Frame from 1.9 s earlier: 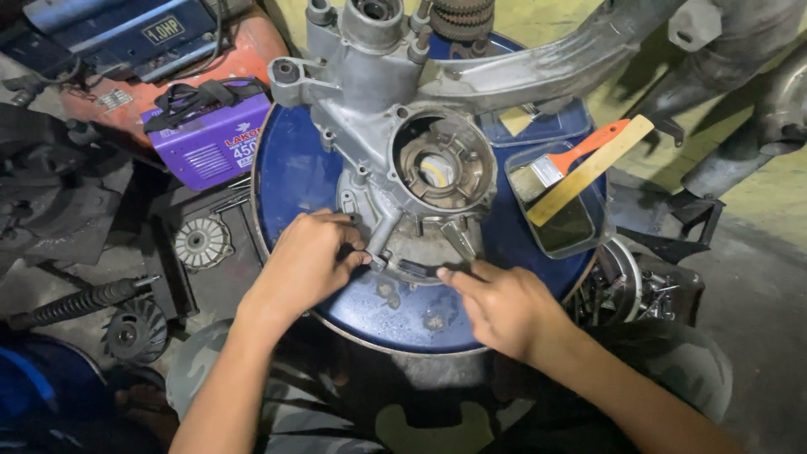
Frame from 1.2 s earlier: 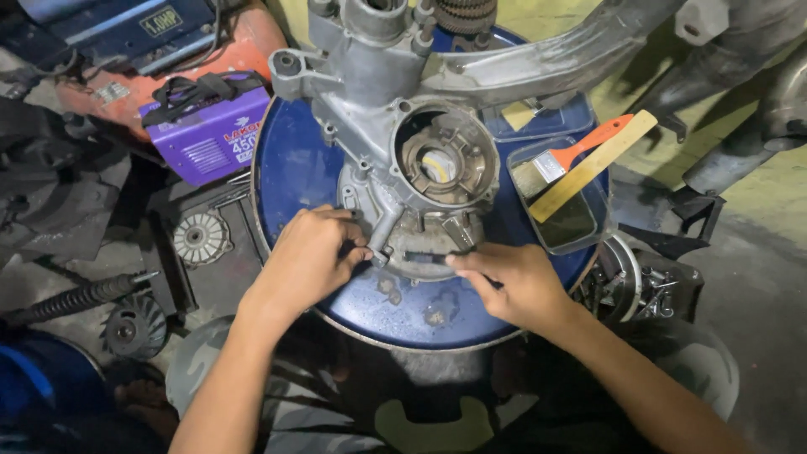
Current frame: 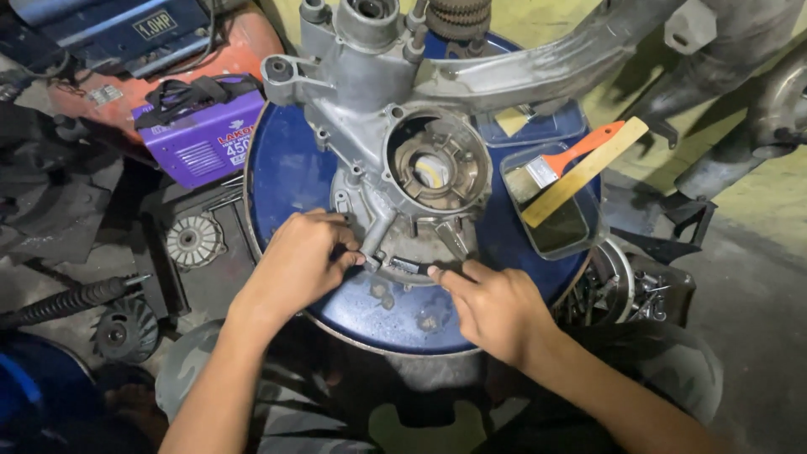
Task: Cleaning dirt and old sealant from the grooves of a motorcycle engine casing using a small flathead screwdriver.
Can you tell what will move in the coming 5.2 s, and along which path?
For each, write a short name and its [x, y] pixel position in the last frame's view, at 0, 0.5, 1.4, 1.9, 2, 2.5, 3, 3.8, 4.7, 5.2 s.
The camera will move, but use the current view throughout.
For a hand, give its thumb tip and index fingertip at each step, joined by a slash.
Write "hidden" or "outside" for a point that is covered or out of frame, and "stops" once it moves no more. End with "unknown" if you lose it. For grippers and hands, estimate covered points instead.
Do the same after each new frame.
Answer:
small black cleaning brush: [420, 269] [413, 276] [407, 273] [407, 276] [411, 277] [405, 270] [400, 263] [406, 267] [403, 258] [407, 269]
right hand: [455, 287]/[443, 283] [448, 291]/[432, 289] [435, 300]/[417, 278] [433, 297]/[415, 288] [436, 300]/[418, 292] [430, 293]/[411, 282] [426, 288]/[408, 267] [429, 289]/[413, 284] [428, 279]/[410, 273] [435, 294]/[417, 274]

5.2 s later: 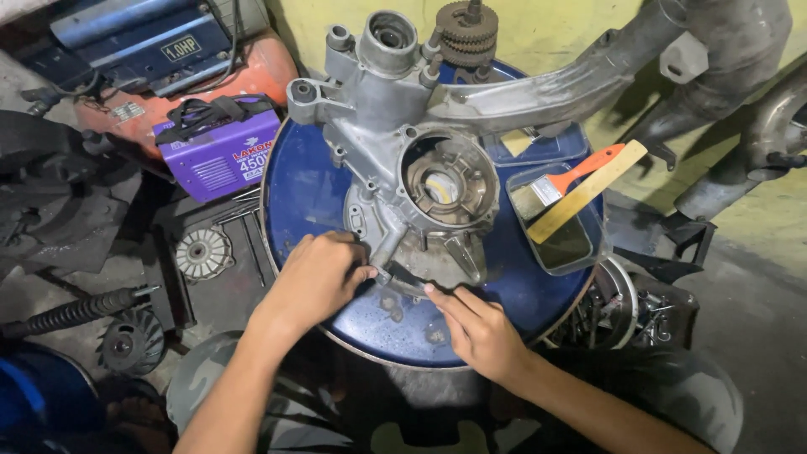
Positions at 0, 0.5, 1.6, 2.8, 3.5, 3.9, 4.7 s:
small black cleaning brush: [417, 282] [416, 281] [415, 275] [412, 271] [420, 266] [420, 270] [438, 267]
left hand: [374, 273]/[356, 277] [372, 271]/[357, 277] [378, 250]/[376, 236] [384, 258]/[383, 245] [379, 273]/[380, 249] [375, 278]/[375, 254] [384, 279]/[389, 258]
right hand: [445, 307]/[428, 287] [445, 303]/[426, 284] [443, 295]/[424, 277] [442, 288]/[423, 285] [445, 283]/[430, 278] [441, 286]/[428, 284] [468, 284]/[451, 280]

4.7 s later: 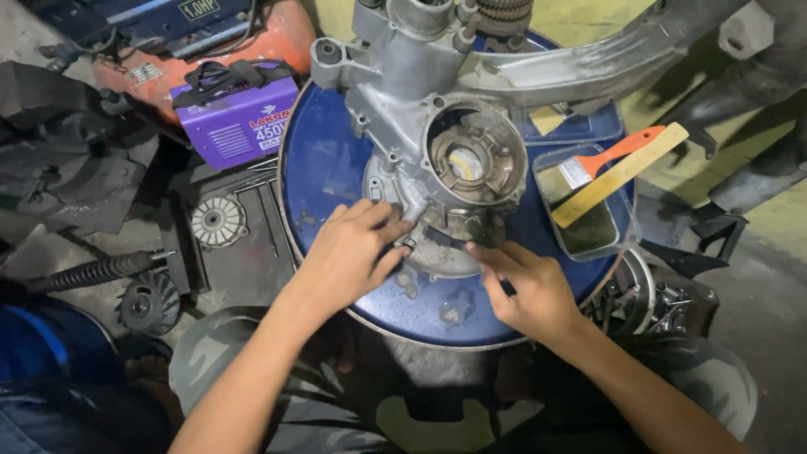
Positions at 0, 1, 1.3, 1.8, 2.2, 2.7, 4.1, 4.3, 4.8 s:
small black cleaning brush: [459, 243] [609, 206] [606, 222] [622, 246] [575, 241] [447, 247] [445, 240] [447, 251] [455, 248]
left hand: [403, 253]/[409, 232] [425, 196]/[397, 186] [405, 208]/[382, 198] [408, 240]/[402, 220] [404, 243]/[406, 217] [394, 254]/[403, 226] [397, 256]/[399, 231] [399, 257]/[396, 234] [400, 256]/[394, 237]
right hand: [490, 262]/[472, 257] [630, 224]/[616, 204] [634, 247]/[613, 223] [659, 257]/[633, 232] [601, 263]/[576, 240] [475, 265]/[464, 262] [467, 263]/[465, 262] [473, 268]/[465, 267] [480, 268]/[470, 265]

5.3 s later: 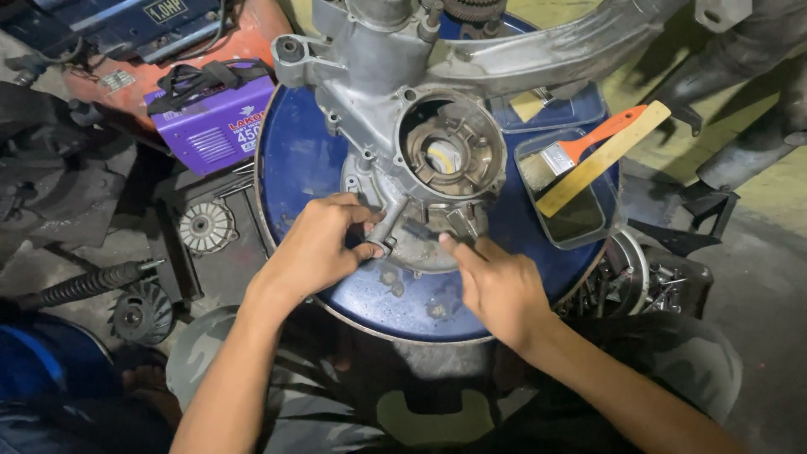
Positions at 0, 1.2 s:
small black cleaning brush: [434, 236] [414, 260]
right hand: [460, 258]/[453, 258] [436, 283]/[420, 275]

